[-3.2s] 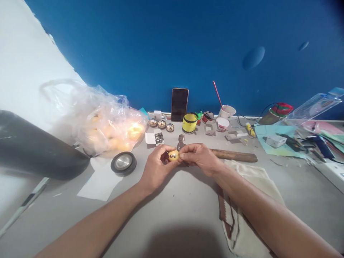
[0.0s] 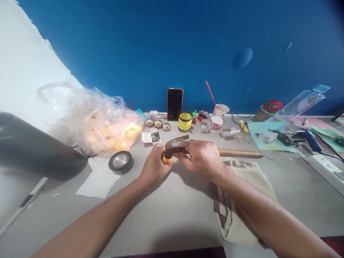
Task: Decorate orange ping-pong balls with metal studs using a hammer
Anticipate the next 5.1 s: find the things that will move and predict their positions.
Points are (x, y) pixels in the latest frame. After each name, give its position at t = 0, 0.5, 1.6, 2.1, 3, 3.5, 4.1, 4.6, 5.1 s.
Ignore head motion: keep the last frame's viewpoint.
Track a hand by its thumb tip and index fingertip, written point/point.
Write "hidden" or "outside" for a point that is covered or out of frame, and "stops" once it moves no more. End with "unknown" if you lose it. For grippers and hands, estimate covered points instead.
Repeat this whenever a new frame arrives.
orange ping-pong ball: (168, 159) (168, 154) (167, 148) (170, 150) (171, 152) (171, 152) (171, 151) (171, 151) (166, 151)
left hand: (169, 160)/(168, 155) (172, 159)/(169, 153) (170, 149)/(168, 142) (172, 152)/(171, 145) (174, 154)/(173, 148) stops
right hand: (178, 152)/(182, 150) (180, 146)/(181, 142) (190, 146)/(188, 140) (188, 153)/(185, 147) unknown

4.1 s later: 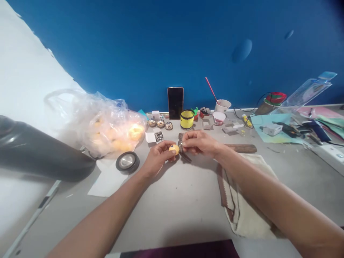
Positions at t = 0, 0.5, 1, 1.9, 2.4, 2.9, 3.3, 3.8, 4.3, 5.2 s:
small metal stud: (181, 145) (183, 148) (180, 149) (179, 149) (180, 150) (180, 151) stops
left hand: (177, 151)/(176, 146) (178, 151)/(176, 146) (176, 151)/(176, 147) (178, 156)/(178, 151) (182, 154)/(176, 143) (181, 153)/(179, 147) (182, 155)/(180, 148) stops
right hand: (182, 145)/(186, 145) (184, 149)/(184, 151) (182, 150)/(182, 155) (181, 150)/(182, 151) (180, 150)/(182, 151) (180, 151)/(181, 153) (180, 151)/(182, 153) (181, 152)/(182, 154) stops

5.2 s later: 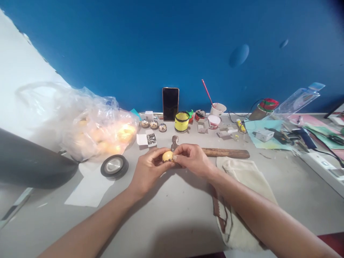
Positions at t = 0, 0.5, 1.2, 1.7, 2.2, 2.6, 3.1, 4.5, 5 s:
orange ping-pong ball: (168, 156) (169, 157) (166, 154) (161, 153) (164, 157) (165, 158) (164, 154) (162, 161) (164, 166)
left hand: (175, 162)/(172, 155) (177, 164)/(175, 154) (170, 154)/(171, 146) (168, 158)/(165, 147) (169, 161)/(170, 161) (170, 163)/(171, 161) (169, 159)/(167, 153) (174, 158)/(171, 161) (171, 156)/(171, 160)
right hand: (174, 159)/(176, 159) (173, 160)/(177, 158) (185, 148)/(184, 145) (185, 146)/(187, 147) (180, 152)/(182, 147) (181, 152)/(185, 149) (184, 147)/(189, 144) (175, 157)/(173, 157) (173, 160)/(174, 161)

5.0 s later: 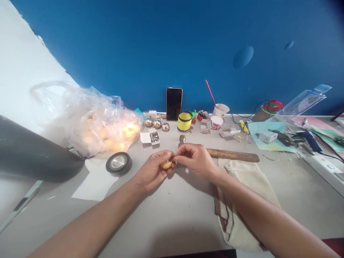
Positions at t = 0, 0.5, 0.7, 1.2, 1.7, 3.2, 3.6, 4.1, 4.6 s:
orange ping-pong ball: (167, 164) (171, 155) (171, 155) (171, 157) (171, 157) (175, 159) (171, 157) (166, 152) (167, 154)
small metal stud: (173, 161) (177, 154) (177, 155) (177, 157) (177, 158) (179, 155) hidden hidden hidden
left hand: (174, 154)/(173, 158) (177, 159)/(174, 149) (178, 160)/(175, 150) (179, 162)/(176, 154) (178, 162)/(175, 155) (182, 165)/(178, 154) (173, 156)/(176, 151) (172, 157)/(169, 147) (174, 159)/(174, 153)
right hand: (176, 158)/(176, 159) (177, 154)/(178, 154) (176, 157)/(177, 157) (176, 158)/(178, 158) (177, 160)/(177, 160) (179, 153)/(184, 156) (190, 149)/(190, 146) (191, 145)/(194, 147) (183, 152)/(185, 147)

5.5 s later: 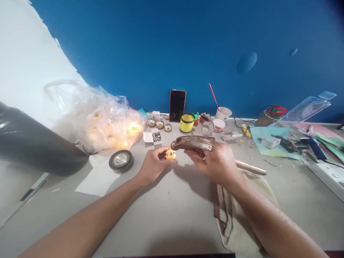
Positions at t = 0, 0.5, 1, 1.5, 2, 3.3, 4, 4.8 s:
orange ping-pong ball: (170, 155) (172, 157) (170, 154) (171, 154) (171, 154) (163, 149) (170, 160) (166, 161)
left hand: (177, 160)/(176, 154) (179, 162)/(177, 154) (178, 161)/(173, 152) (177, 160)/(173, 149) (177, 160)/(176, 148) (162, 144)/(169, 143) (172, 152)/(177, 154) (171, 148)/(175, 159)
right hand: (185, 152)/(187, 148) (186, 153)/(188, 151) (185, 152)/(186, 148) (187, 149)/(190, 149) (188, 150)/(189, 146) (191, 152)/(193, 152) (192, 150)/(194, 148) (158, 135)/(157, 136)

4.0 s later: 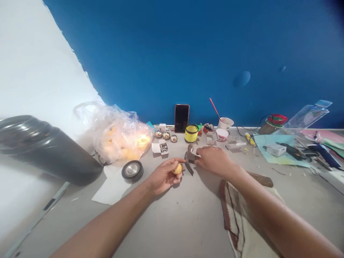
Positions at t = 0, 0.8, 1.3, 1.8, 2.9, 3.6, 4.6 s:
orange ping-pong ball: (177, 168) (174, 170) (167, 165) hidden hidden (170, 157) (172, 156)
small metal stud: hidden hidden (174, 150) (177, 163) (182, 151) (182, 150) (181, 154)
left hand: (180, 161)/(184, 163) (178, 157)/(182, 168) (171, 153)/(173, 158) (178, 161)/(175, 167) (169, 147)/(163, 148) (172, 158)/(172, 151) (171, 158)/(173, 151)
right hand: (198, 159)/(199, 157) (165, 145)/(164, 146) (177, 150)/(175, 153) (181, 161)/(180, 163) (184, 154)/(184, 154) (182, 151)/(182, 152) (182, 154)/(182, 154)

